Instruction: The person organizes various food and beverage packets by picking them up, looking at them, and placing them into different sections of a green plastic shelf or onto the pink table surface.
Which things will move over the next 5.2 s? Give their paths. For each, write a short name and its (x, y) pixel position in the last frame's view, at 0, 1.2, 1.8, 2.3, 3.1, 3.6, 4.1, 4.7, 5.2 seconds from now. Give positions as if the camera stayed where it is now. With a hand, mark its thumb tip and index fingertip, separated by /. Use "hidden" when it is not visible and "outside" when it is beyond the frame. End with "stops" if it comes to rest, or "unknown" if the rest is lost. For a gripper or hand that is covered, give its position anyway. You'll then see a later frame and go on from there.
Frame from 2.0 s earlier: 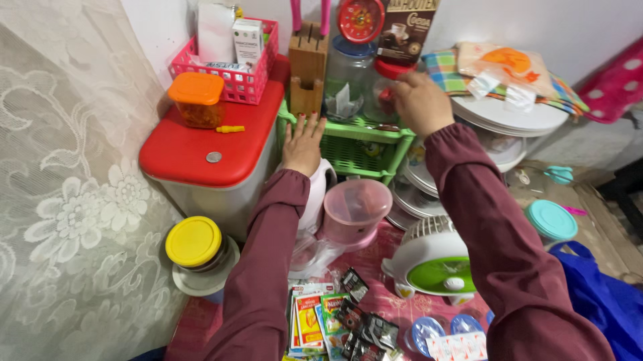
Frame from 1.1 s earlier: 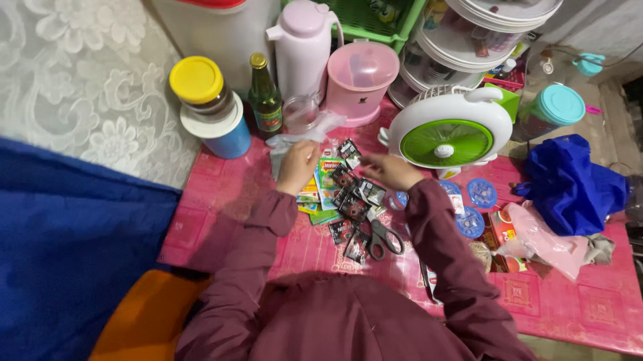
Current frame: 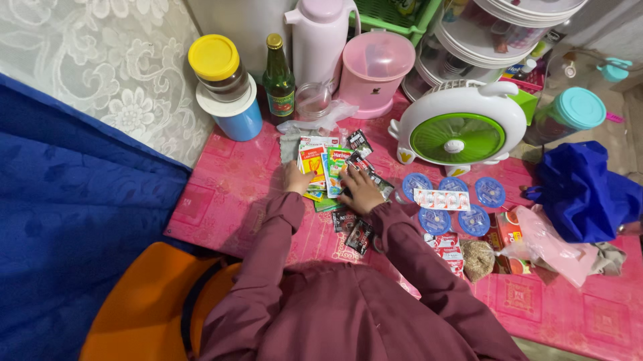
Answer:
green Sajiku nasi goreng packet: hidden (320, 158) (347, 135) (350, 149) (345, 87) (350, 60) (343, 56) (349, 9) outside
stack of red and yellow seasoning sachets: (312, 164) (283, 186) (296, 183) (303, 177) stops
green and blue Marimas drink sachets: (339, 169) (338, 194) stops
dark green and yellow packet: (405, 6) (405, 6) (405, 6) (405, 6) (405, 6) outside outside (372, 7) hidden
left hand: (314, 171)/(300, 163) (273, 190)/(271, 180) (287, 185)/(283, 175) (335, 157)/(335, 148) (331, 96)/(330, 92) (334, 68)/(335, 63) (329, 61)/(330, 59) (336, 24)/(335, 25) outside
right hand: (338, 198)/(341, 170) (332, 163)/(334, 143) (366, 138)/(367, 138) (370, 133)/(368, 125) (383, 54)/(381, 52) (396, 11)/outside (399, 13)/(403, 8) (385, 9)/(391, 9) (370, 15)/(376, 17)

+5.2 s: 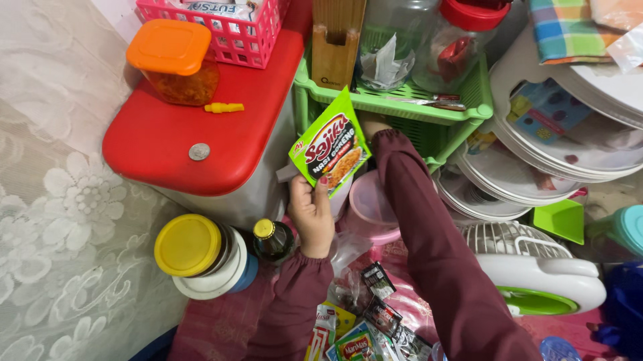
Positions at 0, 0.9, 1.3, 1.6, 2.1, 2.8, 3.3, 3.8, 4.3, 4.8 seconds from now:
green Sajiku nasi goreng packet: (331, 146) (335, 159) (361, 176) (385, 195) (402, 135) hidden hidden hidden hidden hidden
left hand: (323, 181)/(320, 176) (321, 183)/(320, 176) (340, 188)/(340, 179) (358, 206)/(360, 194) (349, 203)/(355, 190) (346, 171)/(350, 158) (345, 169)/(348, 158) (347, 172)/(349, 160) (348, 177)/(350, 163) (340, 263)/(346, 253)
right hand: (375, 137)/(382, 136) (366, 130)/(372, 132) (399, 167)/(388, 166) (400, 197)/(396, 181) (416, 143)/(425, 127) (425, 145)/(430, 147) (419, 144)/(426, 146) (402, 139)/(409, 141) (401, 142)/(408, 143) (384, 253)/(387, 233)

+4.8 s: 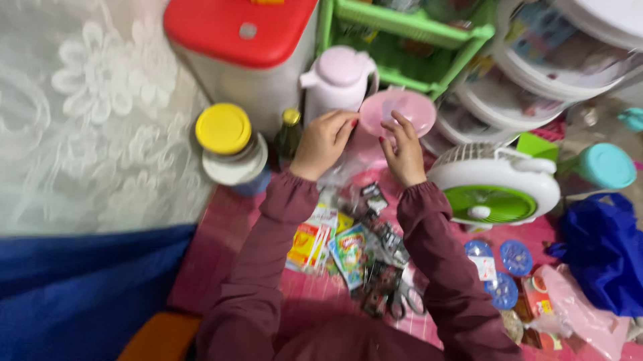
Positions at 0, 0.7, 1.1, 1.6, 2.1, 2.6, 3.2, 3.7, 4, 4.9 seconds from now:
white Rasa Masa seasoning packet: (321, 218) (321, 218) (310, 227) (318, 215) (364, 187) (363, 197) (357, 187) (404, 105) (410, 63) hidden
stack of red and yellow seasoning sachets: (307, 247) (309, 251) (306, 252) (308, 237) (312, 242) (320, 251) (320, 251) (318, 241) (318, 237) (318, 177)
left hand: (350, 123)/(355, 117) (309, 254)/(293, 237) (309, 253)/(292, 233) (312, 232)/(297, 224) (309, 235)/(302, 223) (331, 205)/(334, 195) (336, 195)/(342, 188) (319, 205)/(321, 202) (316, 209)/(317, 206) (355, 134)/(358, 118)
right hand: (382, 140)/(385, 124) (336, 231)/(338, 226) (331, 231)/(332, 225) (338, 217)/(337, 221) (389, 186)/(384, 189) (389, 185)/(386, 191) (366, 199)/(367, 185) (419, 116)/(432, 98) (423, 74)/(438, 54) (419, 75)/(424, 68)

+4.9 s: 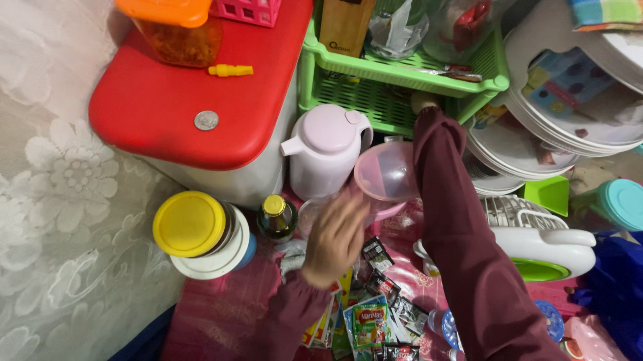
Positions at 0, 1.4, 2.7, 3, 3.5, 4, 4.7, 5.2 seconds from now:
yellow agar-agar packet: (344, 284) (344, 284) (331, 287) (328, 281) (333, 274) (375, 262) (383, 242) (422, 150)
stack of red and yellow seasoning sachets: (320, 323) (320, 323) (316, 307) (317, 319) (314, 309) (320, 309) stops
left hand: (362, 225)/(364, 205) (370, 166)/(365, 132) (316, 337)/(308, 311) (322, 358)/(307, 328) (323, 355)/(309, 318) (338, 304)/(332, 282) (362, 281)/(364, 271) (334, 275)/(338, 272)
right hand: (421, 115)/(426, 105) (392, 111)/(396, 93) (355, 312)/(352, 299) (348, 298)/(353, 279) (350, 291)/(355, 285) (410, 273)/(409, 267) (401, 280)/(404, 262) (441, 176)/(443, 166)

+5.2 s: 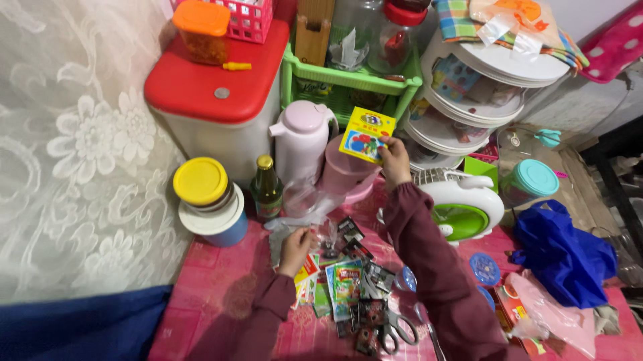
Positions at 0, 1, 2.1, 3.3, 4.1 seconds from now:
yellow agar-agar packet: (368, 134) (364, 106) (358, 105) hidden hidden
left hand: (311, 233)/(314, 233) (324, 138)/(315, 106) (323, 139)/(314, 107) (303, 261)/(298, 249) (298, 298)/(284, 282)
right hand: (381, 147)/(382, 140) (369, 108)/(370, 108) (364, 112)/(360, 106) (357, 254)/(353, 248) (328, 272)/(325, 265)

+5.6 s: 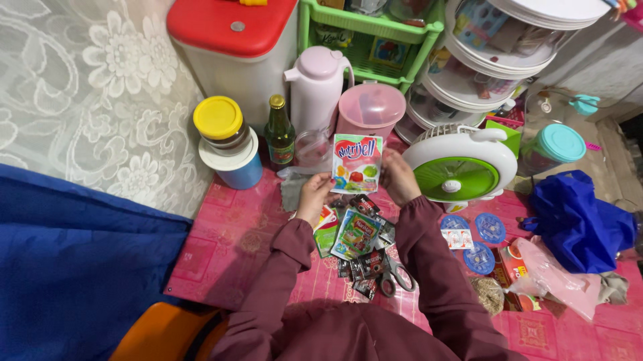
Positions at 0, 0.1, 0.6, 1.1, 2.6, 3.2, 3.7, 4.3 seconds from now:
Nutrijell jelly powder packet: (357, 163) (356, 159) (361, 145) (378, 98) (381, 56) (380, 54) (387, 37) hidden
left hand: (332, 182)/(334, 177) (332, 176)/(335, 171) (335, 162)/(338, 156) (359, 116)/(353, 100) (339, 72)/(334, 41) (340, 75)/(334, 43) (343, 84)/(337, 46) (334, 197)/(333, 184)
right hand: (385, 158)/(382, 156) (374, 166)/(370, 161) (372, 158)/(368, 152) (385, 119)/(396, 104) (382, 60)/(388, 58) (376, 64)/(382, 56) (371, 82)/(371, 74) (382, 209)/(379, 203)

